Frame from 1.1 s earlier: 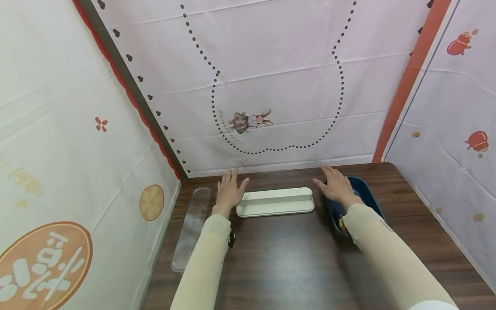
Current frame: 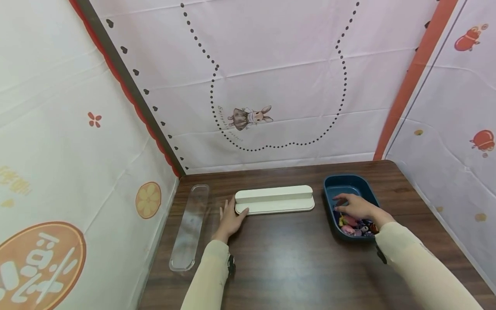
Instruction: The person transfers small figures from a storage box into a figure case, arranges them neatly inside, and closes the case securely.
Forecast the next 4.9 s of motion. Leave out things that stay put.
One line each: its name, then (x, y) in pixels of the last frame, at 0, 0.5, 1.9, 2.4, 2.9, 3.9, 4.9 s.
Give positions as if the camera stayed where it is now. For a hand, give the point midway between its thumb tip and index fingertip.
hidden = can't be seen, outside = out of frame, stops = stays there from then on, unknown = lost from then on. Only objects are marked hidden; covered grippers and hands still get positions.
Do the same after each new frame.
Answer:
purple-hooded figure with yellow body: (340, 220) (339, 216) (341, 211) (341, 203) (337, 200) (324, 196) (303, 196)
right hand: (331, 206) (332, 212) (334, 206) (335, 201) (332, 198) (315, 189) (296, 194)

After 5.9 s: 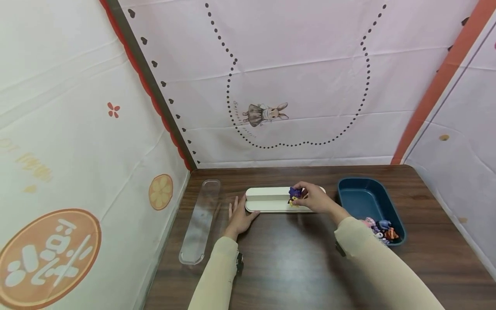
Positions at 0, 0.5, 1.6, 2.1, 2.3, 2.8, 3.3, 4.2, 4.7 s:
purple-hooded figure with yellow body: (295, 195) (285, 196) (261, 200) (255, 202) stops
right hand: (289, 198) (279, 199) (256, 202) (250, 202) (249, 203) (249, 201) (249, 200) (252, 198) (260, 196)

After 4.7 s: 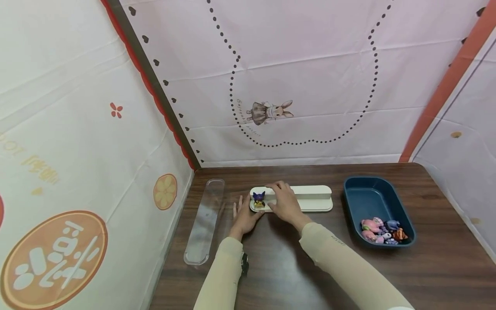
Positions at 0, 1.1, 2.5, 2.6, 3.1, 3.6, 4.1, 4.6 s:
pink figure with yellow-green cap: (372, 225) (372, 225) (368, 222) (368, 222) (364, 223) (365, 217) (366, 213) (369, 207)
right hand: (264, 196) (305, 194) (364, 219) (364, 220) (364, 221) (363, 218) (361, 213) (359, 208)

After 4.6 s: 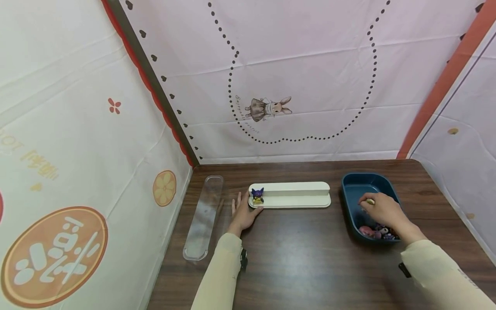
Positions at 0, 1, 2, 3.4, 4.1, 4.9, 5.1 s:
pink figure with yellow-green cap: (367, 203) (361, 194) (340, 189) (307, 193) (294, 194) (281, 196) (278, 196)
right hand: (357, 204) (356, 193) (335, 188) (303, 193) (289, 194) (277, 196) (274, 196)

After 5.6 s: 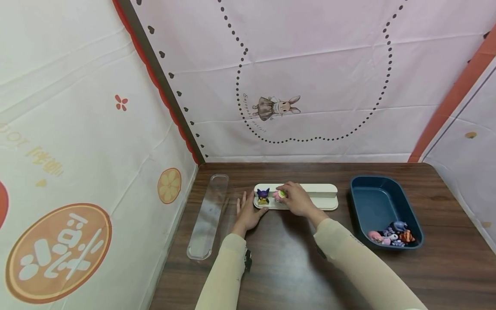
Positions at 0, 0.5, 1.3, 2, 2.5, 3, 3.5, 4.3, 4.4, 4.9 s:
right hand: (275, 194) (272, 195) (272, 195) (271, 196) (279, 196) (292, 194) (313, 198) (355, 211) (357, 214) (365, 229)

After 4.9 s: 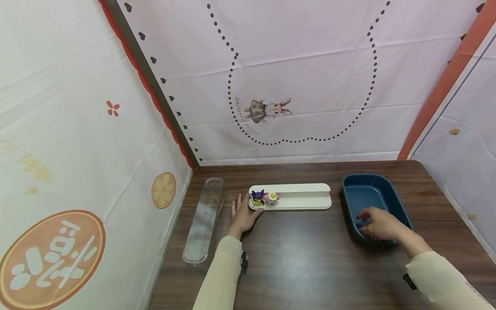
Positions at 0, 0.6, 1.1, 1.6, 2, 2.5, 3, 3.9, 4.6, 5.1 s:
pink and white figure: (367, 232) (364, 230) (362, 227) (363, 226) (363, 223) (365, 217) (365, 210) (352, 196) (338, 196) (326, 197)
right hand: (357, 226) (359, 230) (357, 227) (358, 225) (357, 225) (360, 218) (359, 208) (347, 196) (333, 195) (320, 197)

